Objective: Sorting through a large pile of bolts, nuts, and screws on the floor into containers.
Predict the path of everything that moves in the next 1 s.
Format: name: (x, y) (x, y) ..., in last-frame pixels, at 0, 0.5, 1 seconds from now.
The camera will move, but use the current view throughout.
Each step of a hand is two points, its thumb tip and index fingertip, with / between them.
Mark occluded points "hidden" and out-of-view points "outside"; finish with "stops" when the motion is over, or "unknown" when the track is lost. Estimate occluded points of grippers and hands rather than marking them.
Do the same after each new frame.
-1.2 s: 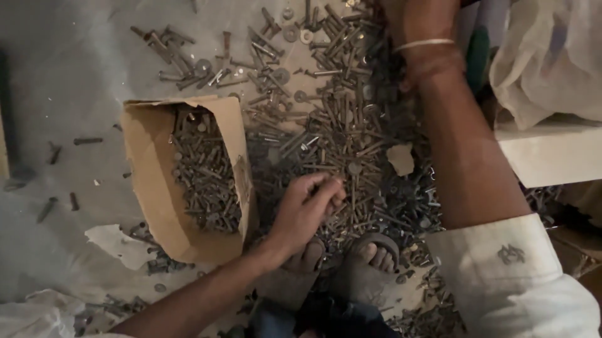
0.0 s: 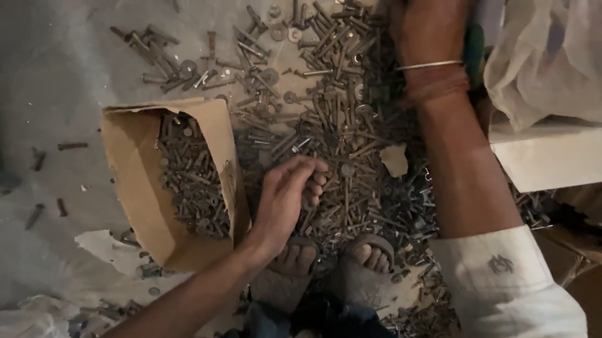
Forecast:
left hand: (306, 162)/(324, 172) (287, 150)/(310, 157) (271, 147)/(307, 153)

